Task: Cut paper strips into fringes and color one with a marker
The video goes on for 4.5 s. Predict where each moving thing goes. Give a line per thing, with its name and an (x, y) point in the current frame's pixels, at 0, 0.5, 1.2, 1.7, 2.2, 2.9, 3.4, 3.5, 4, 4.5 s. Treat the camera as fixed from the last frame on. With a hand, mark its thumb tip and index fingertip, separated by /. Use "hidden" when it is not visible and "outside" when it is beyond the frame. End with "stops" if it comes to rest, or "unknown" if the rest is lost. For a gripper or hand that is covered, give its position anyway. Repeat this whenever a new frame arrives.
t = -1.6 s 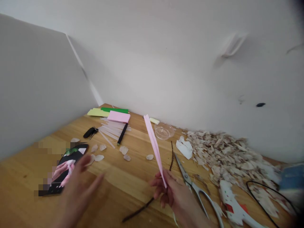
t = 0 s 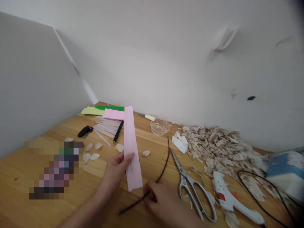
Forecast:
pink paper strip: (132, 149) (135, 158) (148, 173) (147, 180) (143, 184) (142, 184) (141, 190) (140, 190) (159, 184) (148, 187)
thin brown stem: (158, 181) (154, 156) (155, 159) stops
left hand: (136, 154)/(136, 155) (141, 159)/(139, 157) (149, 173)/(148, 184) (142, 151)/(143, 159) (140, 145)/(140, 152) (132, 137)/(131, 148) (127, 132)/(124, 144) (124, 132)/(122, 143) (140, 152)/(138, 156) (148, 159)/(144, 171)
right hand: (151, 200)/(143, 195) (146, 154)/(142, 156) (149, 166)/(151, 178) (149, 173)/(151, 188) (145, 181)/(149, 197) (145, 186)/(151, 201) (144, 195)/(148, 209) (145, 197)/(150, 214) (159, 188)/(160, 202) (152, 188)/(156, 204)

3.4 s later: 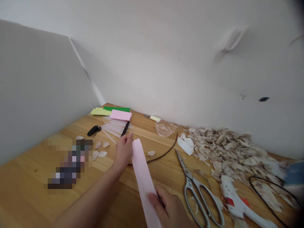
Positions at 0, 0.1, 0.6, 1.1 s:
pink paper strip: (146, 187) (145, 188) (164, 183) (153, 185)
left hand: (133, 132)/(130, 143) (130, 131)/(129, 142) (146, 151)/(143, 155) (153, 158)/(150, 169)
right hand: (149, 192)/(152, 207) (150, 195)/(155, 211) (163, 187)/(164, 201) (157, 186)/(160, 202)

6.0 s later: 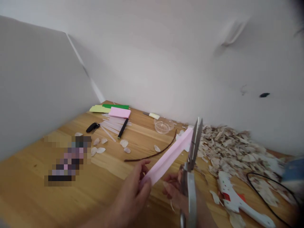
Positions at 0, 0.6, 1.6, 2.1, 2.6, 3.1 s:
pink paper strip: (165, 161) (167, 171) (169, 172) (163, 150) (176, 161) (160, 171)
silver scissors: (190, 168) (188, 163) (232, 141) (216, 160) (213, 158) (209, 157)
left hand: (149, 176)/(151, 164) (158, 176)/(153, 187) (155, 175)/(146, 184) (157, 159)/(154, 163) (167, 164)/(159, 163) (141, 161)/(136, 164)
right hand: (164, 180)/(171, 182) (171, 168)/(180, 170) (202, 144)/(213, 148) (212, 161)/(205, 170) unknown

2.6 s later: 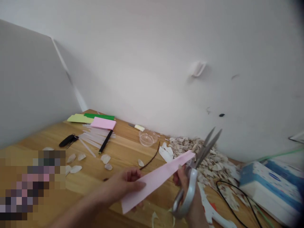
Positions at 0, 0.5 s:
pink paper strip: (158, 177) (143, 190)
left hand: (150, 182)/(142, 181) (124, 180)/(118, 183)

